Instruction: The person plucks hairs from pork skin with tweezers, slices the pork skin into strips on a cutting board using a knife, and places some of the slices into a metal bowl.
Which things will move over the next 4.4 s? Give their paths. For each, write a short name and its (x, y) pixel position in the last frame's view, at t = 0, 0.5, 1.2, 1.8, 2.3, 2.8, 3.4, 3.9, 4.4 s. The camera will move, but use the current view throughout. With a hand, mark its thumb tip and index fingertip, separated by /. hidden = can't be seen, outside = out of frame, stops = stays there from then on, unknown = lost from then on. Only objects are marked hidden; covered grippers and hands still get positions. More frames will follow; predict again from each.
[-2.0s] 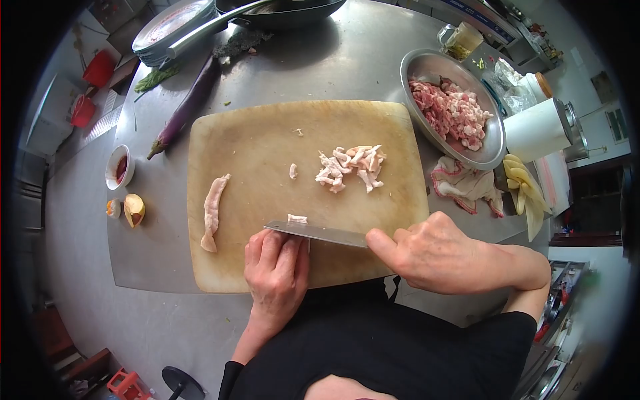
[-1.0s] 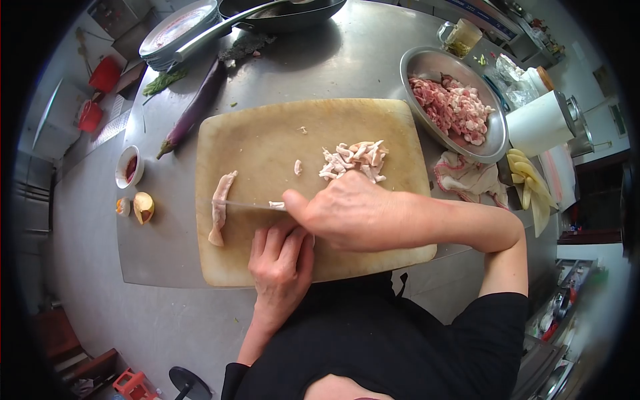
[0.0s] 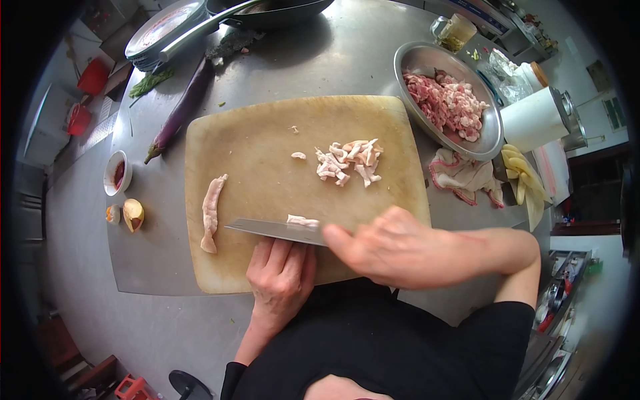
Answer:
cleaver with red handle: (283, 231) (318, 236) (317, 208) (322, 232) (318, 236) (294, 229) (244, 228) (368, 163) (365, 216)
short piece of pork skin: (299, 222) (298, 221) (300, 236) (299, 237) (291, 224) (293, 219) (306, 219) (317, 220) (331, 215)
left hand: (304, 247)/(304, 234) (304, 247)/(304, 234) (310, 254)/(305, 241) (305, 251)/(301, 237) (298, 250)/(298, 235) (298, 248)/(297, 231) (300, 251)/(299, 237) (314, 234)/(314, 229) (324, 236)/(331, 221)
right hand: (364, 252)/(356, 241) (397, 255)/(391, 244) (384, 214)/(381, 200) (401, 249)/(394, 240) (400, 242)/(395, 235) (378, 237)/(371, 230) (321, 230)/(317, 220) (414, 201)/(423, 190) (423, 241)/(423, 228)

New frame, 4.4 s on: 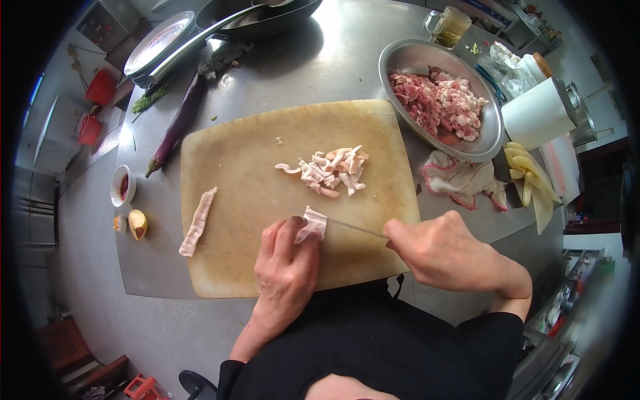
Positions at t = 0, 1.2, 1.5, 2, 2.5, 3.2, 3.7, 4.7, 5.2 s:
cleaver with red handle: (345, 226) (274, 207) (253, 188) (339, 220) (270, 222) (250, 211) (265, 206) (311, 147) (319, 236)
short piece of pork skin: (312, 225) (308, 222) (314, 225) (312, 226) (304, 217) (298, 221) (312, 228) (307, 229) (307, 224)
right hand: (408, 252)/(405, 238) (357, 235)/(346, 219) (314, 206)/(312, 188) (395, 238)/(382, 220) (348, 237)/(343, 227) (334, 228)/(325, 213) (331, 217)/(322, 204) (370, 198)/(372, 179) (399, 257)/(395, 248)

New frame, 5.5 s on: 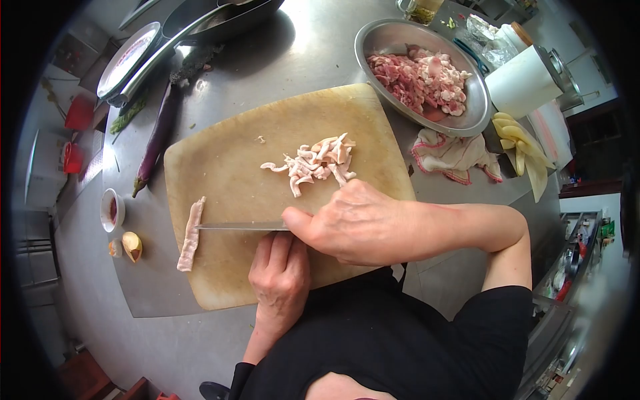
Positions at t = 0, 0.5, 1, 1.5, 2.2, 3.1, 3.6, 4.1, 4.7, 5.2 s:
cleaver with red handle: (246, 226) (289, 223) (260, 213) (298, 219) (251, 221) (228, 214) (239, 218) (299, 157) (309, 182) (323, 194)
short piece of pork skin: (299, 221) (295, 220) (302, 228) (293, 222) (290, 217) (278, 215) (275, 214) (295, 218) (320, 223) (327, 217)
left hand: (298, 250)/(302, 230) (291, 246)/(299, 228) (292, 249)/(301, 234) (291, 247)/(291, 237) (288, 243)/(292, 225) (277, 236)/(281, 221) (277, 239)/(280, 224) (283, 240)/(283, 233) (302, 235)/(296, 220) (330, 238)/(333, 224)
right hand: (332, 231)/(325, 221) (375, 233)/(359, 217) (332, 215)/(325, 200) (388, 234)/(376, 222) (345, 231)/(333, 221) (316, 215)/(302, 203) (319, 223)/(308, 210) (352, 186)/(348, 167) (377, 221)/(377, 195) (391, 214)/(392, 199)

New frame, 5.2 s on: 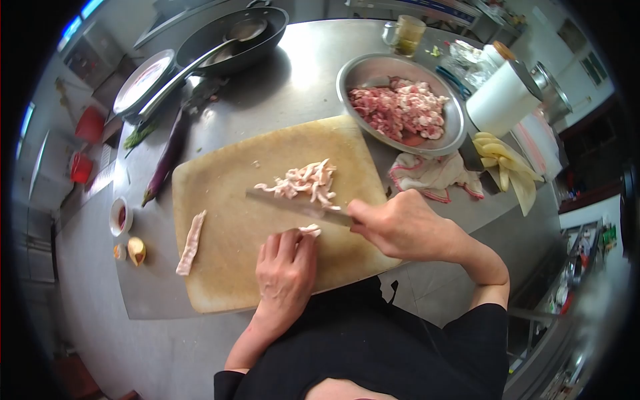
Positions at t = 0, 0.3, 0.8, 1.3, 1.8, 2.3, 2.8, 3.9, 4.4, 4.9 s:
cleaver with red handle: (303, 208) (314, 235) (256, 215) (348, 130) (332, 145) (397, 226) (388, 207) (360, 221) (349, 215) (339, 202)
short piece of pork skin: (310, 231) (308, 233) (299, 233) (290, 233) (253, 253) stops
pile of sliced pork skin: (305, 183) (305, 183) (305, 183) (305, 183) (305, 183) (322, 184) stops
left hand: (311, 249)/(313, 236) (301, 253)/(307, 237) (303, 256)/(304, 245) (281, 250)/(281, 245) (242, 228)/(246, 207) (296, 182)/(304, 166) (296, 177)/(307, 160) (325, 137)/(329, 135) (384, 78)/(383, 79) (394, 96)/(390, 94)
right hand: (363, 226)/(363, 212) (391, 249)/(382, 237) (311, 227)/(312, 213) (372, 186)/(373, 163) (352, 189)/(341, 174) (410, 258)/(401, 244) (407, 238)/(405, 235) (407, 250)/(394, 223) (374, 243)/(377, 211) (364, 230)/(366, 193)

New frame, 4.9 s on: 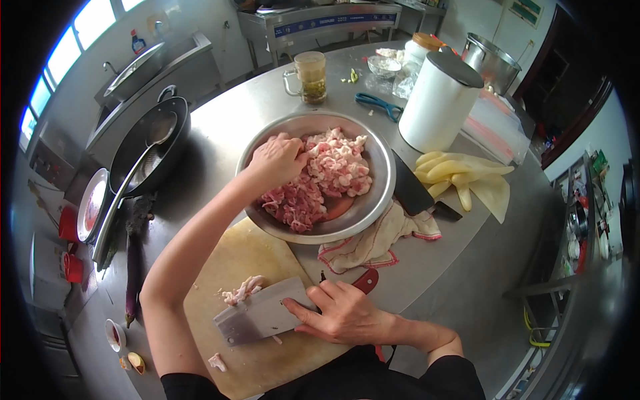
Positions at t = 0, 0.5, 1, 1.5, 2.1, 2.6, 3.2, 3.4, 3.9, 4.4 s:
cleaver with red handle: (266, 313) (293, 315) (297, 284) (300, 285) (302, 283) (301, 281) (306, 281) (303, 268) (313, 299) (274, 323)
pile of sliced pork skin: (243, 291) (243, 291) (243, 291) (243, 291) (243, 291) (243, 291) (243, 291) (243, 291) (255, 301) (243, 294)
left hand: (305, 163)/(302, 161) (320, 222)/(320, 220) (297, 213)/(297, 212) (316, 200)/(315, 195) (352, 168)/(351, 162) (324, 160)/(338, 153) (216, 332)/(207, 309) (264, 344)/(223, 304) (264, 310)/(225, 279) (256, 290)/(233, 262)
right hand: (302, 327)/(287, 300) (336, 283)/(306, 267) (334, 245)/(303, 227) (340, 248)/(314, 225) (341, 248)/(316, 222) (344, 249)/(321, 223) (355, 259)/(333, 245) (351, 293)/(351, 288) (328, 334)/(327, 334) (274, 355)/(268, 345)

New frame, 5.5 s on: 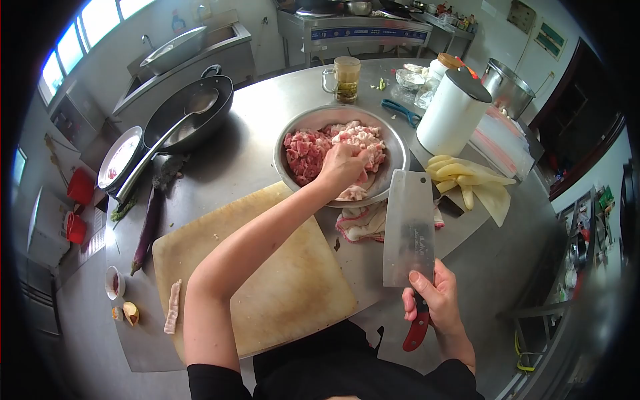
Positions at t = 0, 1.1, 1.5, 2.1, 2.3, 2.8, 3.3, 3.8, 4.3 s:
cleaver with red handle: (410, 230) (278, 269) (254, 256) (258, 253) stops
left hand: (369, 151)/(365, 169) (227, 316)/(220, 310) (228, 323)/(217, 309) (225, 313)/(221, 311) (224, 313)/(221, 311) (227, 312)/(224, 308) (224, 313)/(221, 309) stops
right hand: (413, 273)/(406, 266) (308, 307)/(307, 302) (286, 293)/(278, 273) outside outside outside outside unknown

